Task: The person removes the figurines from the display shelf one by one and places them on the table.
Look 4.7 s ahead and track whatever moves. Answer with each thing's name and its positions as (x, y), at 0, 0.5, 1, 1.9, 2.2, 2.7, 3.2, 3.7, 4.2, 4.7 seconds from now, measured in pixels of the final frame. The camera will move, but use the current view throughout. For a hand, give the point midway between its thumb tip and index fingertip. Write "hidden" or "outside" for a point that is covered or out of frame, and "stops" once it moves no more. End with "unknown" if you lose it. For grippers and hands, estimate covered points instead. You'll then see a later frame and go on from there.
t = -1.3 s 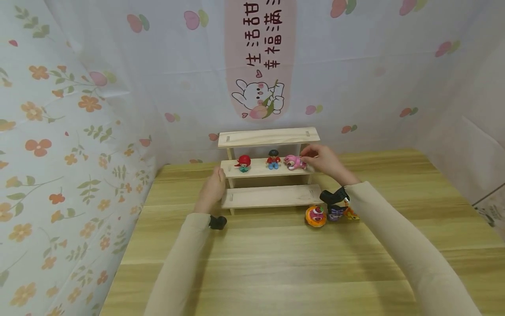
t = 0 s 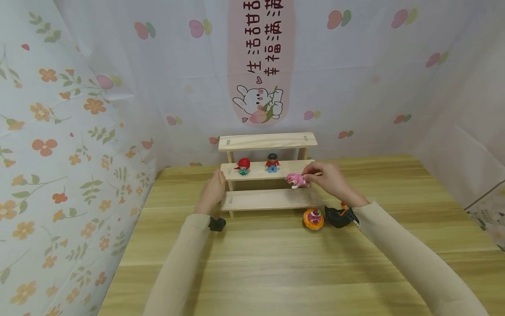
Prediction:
pink animal figurine: (297, 180) (294, 196) (289, 214) (288, 224) stops
right hand: (306, 177) (303, 194) (297, 212) (296, 221) (296, 221) (292, 215) (287, 189) (279, 159) (272, 156) (272, 161)

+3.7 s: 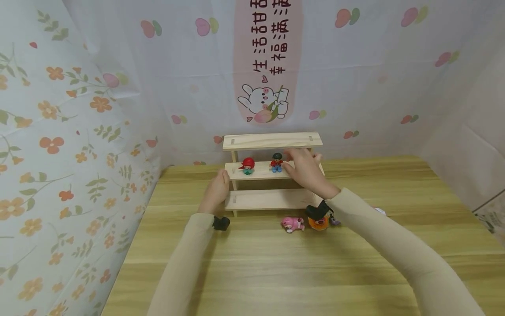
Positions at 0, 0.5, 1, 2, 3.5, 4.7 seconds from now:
boy figurine in red jacket and blue pants: (276, 162) (276, 164) (276, 166) (272, 206) (272, 219) (270, 220)
right hand: (284, 159) (277, 156) (277, 161) (273, 201) (271, 215) (262, 180)

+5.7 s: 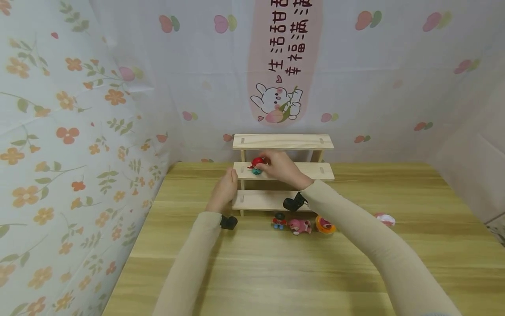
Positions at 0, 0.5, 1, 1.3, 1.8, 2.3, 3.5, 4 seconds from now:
red-haired mermaid figurine: (257, 166) (257, 167) (255, 178) (256, 193) (257, 218) (256, 229) stops
right hand: (259, 162) (259, 164) (259, 175) (259, 190) (259, 218) (261, 223) (265, 221) (260, 219)

